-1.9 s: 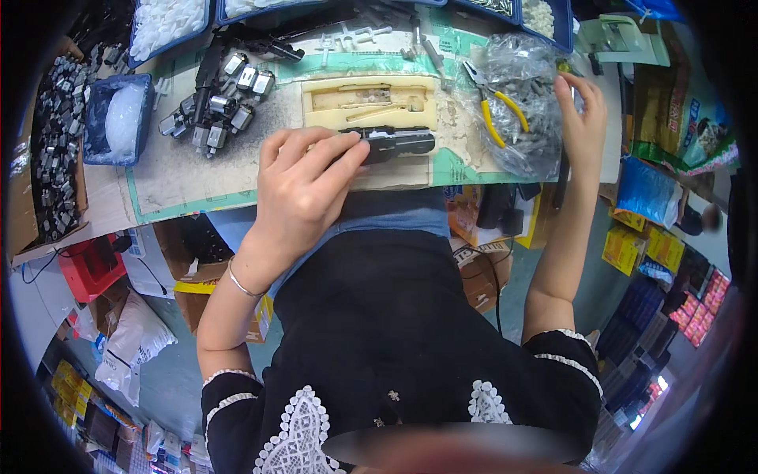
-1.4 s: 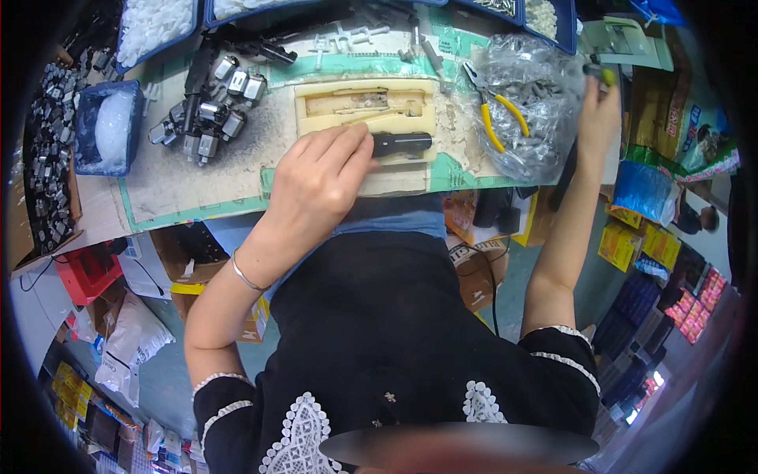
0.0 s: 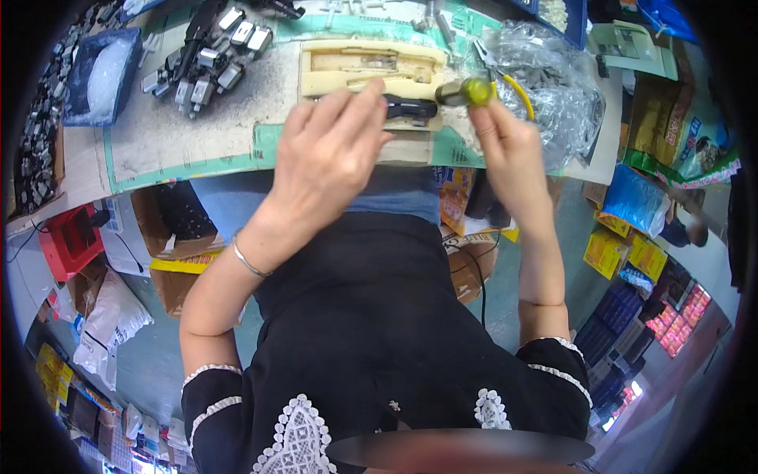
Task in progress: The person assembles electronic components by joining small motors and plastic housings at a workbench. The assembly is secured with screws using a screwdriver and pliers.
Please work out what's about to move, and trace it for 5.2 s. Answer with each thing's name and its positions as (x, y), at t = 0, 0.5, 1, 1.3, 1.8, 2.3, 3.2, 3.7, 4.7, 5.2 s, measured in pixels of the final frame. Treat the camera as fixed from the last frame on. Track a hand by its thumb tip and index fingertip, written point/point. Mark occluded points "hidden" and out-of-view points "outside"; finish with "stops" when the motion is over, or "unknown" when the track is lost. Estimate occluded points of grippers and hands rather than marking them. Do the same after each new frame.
small hammer with yellow-green tip: (488, 145) (441, 142) (399, 142) (392, 106) (585, 126) (579, 117) stops
yellow-handled pliers: (502, 79) (502, 79) (502, 79) (502, 79) (502, 79) (508, 80) (412, 153) (483, 87) stops
assembled black plastic housing: (377, 108) (365, 100) (353, 106) (345, 109) (387, 109) (360, 90) (347, 132) (191, 226) hidden hidden
black plastic housing half: (268, 3) (268, 3) (268, 3) (268, 3) (268, 3) (268, 3) (268, 3) (268, 3) outside (351, 98)
left hand: (373, 133)/(377, 105) (374, 175)/(368, 176) (377, 173)/(374, 169) (372, 176)/(375, 161) (377, 135)/(390, 101) (368, 86)/(379, 69) (346, 137)/(351, 101) (205, 242)/(211, 226) (274, 47)/(281, 32) (225, 61)/(180, 46)
right hand: (473, 108)/(471, 106) (391, 113)/(392, 94) (350, 122)/(352, 92) (325, 100)/(326, 82) (582, 85)/(587, 89) (510, 94)/(524, 101) (394, 169)/(419, 168) (484, 98)/(501, 104) (391, 23)/(378, 10) (376, 126)/(381, 107)

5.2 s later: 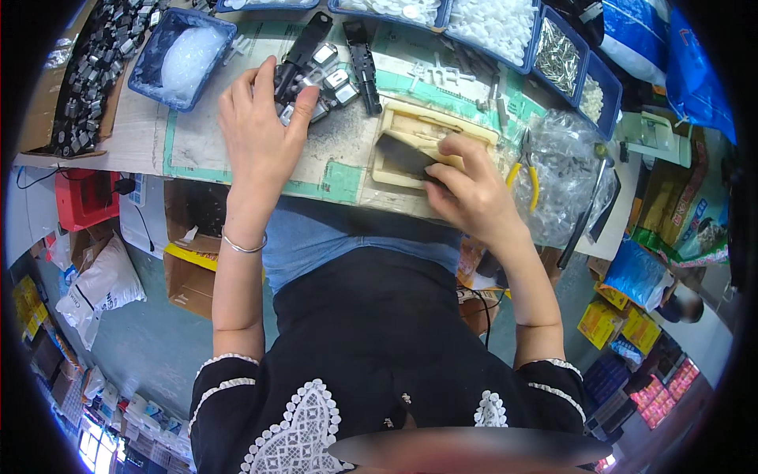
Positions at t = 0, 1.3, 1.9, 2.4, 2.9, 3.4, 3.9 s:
black plastic housing half: (417, 160) (414, 171) (427, 171) (429, 171) stops
small silver motor: hidden (339, 95) (396, 162) stops
left hand: (315, 93)/(273, 61) (288, 46)/(291, 39) (271, 47)/(271, 40) (266, 47)/(260, 42) (415, 82)/(421, 62) (390, 177)/(400, 164) (373, 180)/(391, 168)
right hand: (430, 188)/(439, 173) (359, 118)/(351, 104) (399, 173)/(405, 163) (396, 177)/(399, 164) (398, 178)/(406, 173) (404, 181)/(406, 172) (490, 156)/(503, 157)

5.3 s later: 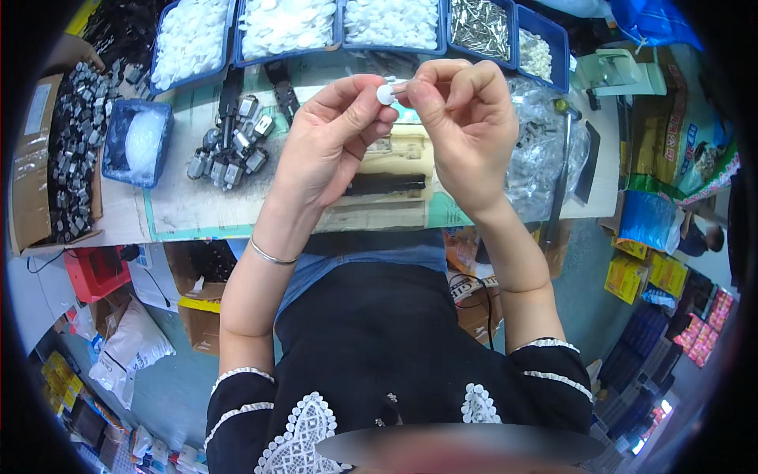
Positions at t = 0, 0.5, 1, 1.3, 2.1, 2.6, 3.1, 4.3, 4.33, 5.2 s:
black plastic housing half: (379, 184) (379, 184) (363, 186) stops
white plastic gear: (386, 94) (373, 187) (355, 187) stops
white plastic gear: hidden hidden hidden hidden hidden (305, 39) (333, 120) (362, 198) (363, 207) (366, 187)
left hand: (360, 96)/(376, 82) (359, 212)/(360, 209) (347, 217)/(346, 202) (357, 206)/(356, 193) (305, 49)/(290, 48) (309, 44)/(301, 45) (323, 108)/(322, 110) (360, 208)/(344, 176) (362, 216)/(347, 181) (356, 223)/(354, 191)
right hand: (411, 90)/(442, 97) (383, 193)/(390, 184) (371, 188)/(368, 181) (374, 187)/(372, 178) (466, 27)/(475, 26) (468, 19)/(482, 19) (469, 25)/(469, 26) (381, 205)/(367, 192) (382, 213)/(368, 200) (397, 189)/(392, 168)

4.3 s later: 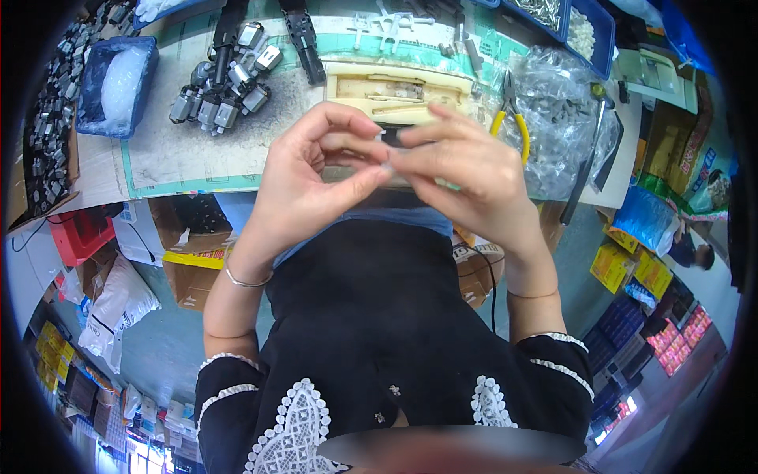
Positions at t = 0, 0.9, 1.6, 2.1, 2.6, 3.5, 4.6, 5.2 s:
white plastic gear: (388, 164) (387, 139) stops
white plastic gear: hidden hidden outside outside (383, 69) (394, 140) (401, 139) (401, 139)
thin metal pin: hidden hidden hidden outside (406, 71) (403, 143) hidden hidden
left hand: (385, 174)/(371, 131) (369, 179)/(373, 143) outside outside (365, 68)/(374, 66) (395, 166)/(372, 108) (391, 187)/(400, 152) (389, 186)/(403, 153)
right hand: (409, 173)/(397, 156) (426, 146)/(424, 121) outside outside (409, 85)/(452, 83) (412, 150)/(415, 129) (423, 150)/(416, 129) (421, 153)/(418, 136)

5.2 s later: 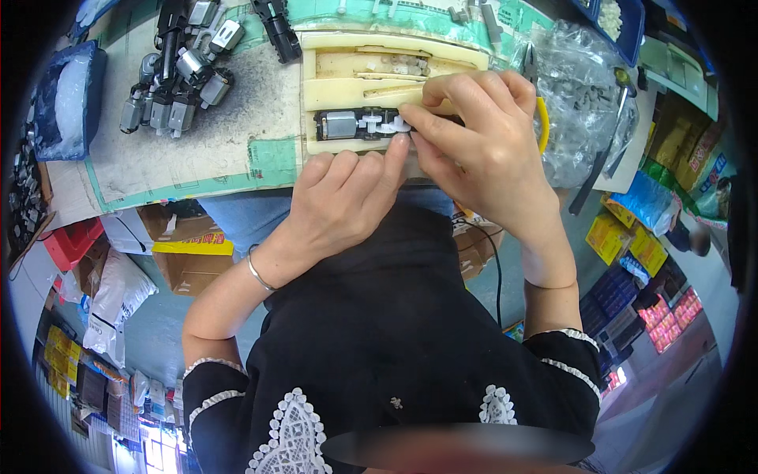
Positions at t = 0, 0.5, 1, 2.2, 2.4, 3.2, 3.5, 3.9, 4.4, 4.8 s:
left hand: (384, 173)/(401, 138) (387, 171)/(402, 136) (355, 157)/(374, 129) (365, 150)/(381, 132) (366, 148)/(383, 131) (364, 159)/(383, 135) (378, 166)/(396, 140) (385, 172)/(409, 143) (237, 43)/(223, 25) (255, 48)/(230, 27)
right hand: (423, 140)/(421, 121) (424, 147)/(407, 124) (421, 140)/(424, 129) (419, 150)/(408, 130) (416, 145)/(424, 135) (424, 144)/(418, 119) (422, 141)/(411, 117) (500, 30)/(511, 17) (555, 45)/(557, 33) (571, 97)/(591, 88)

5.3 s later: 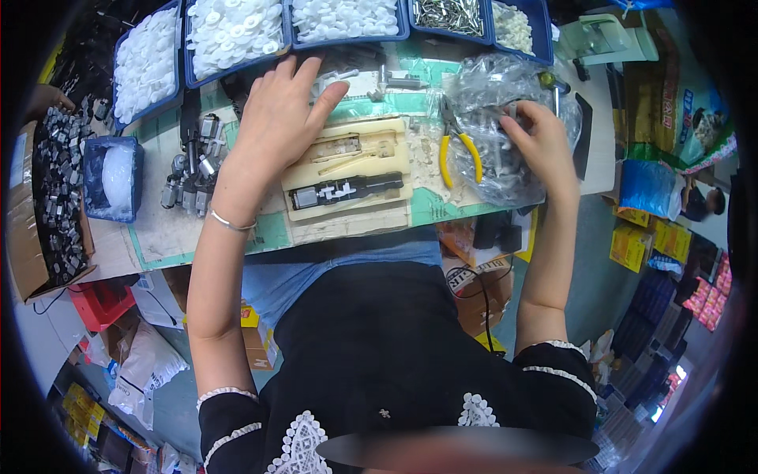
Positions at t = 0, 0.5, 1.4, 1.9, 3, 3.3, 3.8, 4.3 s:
white T-shaped plastic plunger: hidden hidden (239, 150) (211, 163) (200, 142) (98, 207) (119, 182) (194, 177)
gray plastic tube: hidden (501, 82) (487, 84) (393, 112) (366, 129) (356, 117) (340, 122) (269, 155)
left hand: (339, 91)/(313, 63) (385, 95)/(375, 57) (242, 160)/(237, 137) (224, 172)/(219, 161) (205, 164)/(199, 161) (99, 218)/(95, 207) (111, 198)/(112, 177) (179, 193)/(175, 168)
right hand: (505, 120)/(513, 114) (489, 87)/(487, 69) (471, 90)/(470, 70) (391, 136)/(395, 103) (371, 154)/(367, 119) (363, 143)/(358, 107) (348, 147)/(340, 109) (289, 189)/(271, 142)

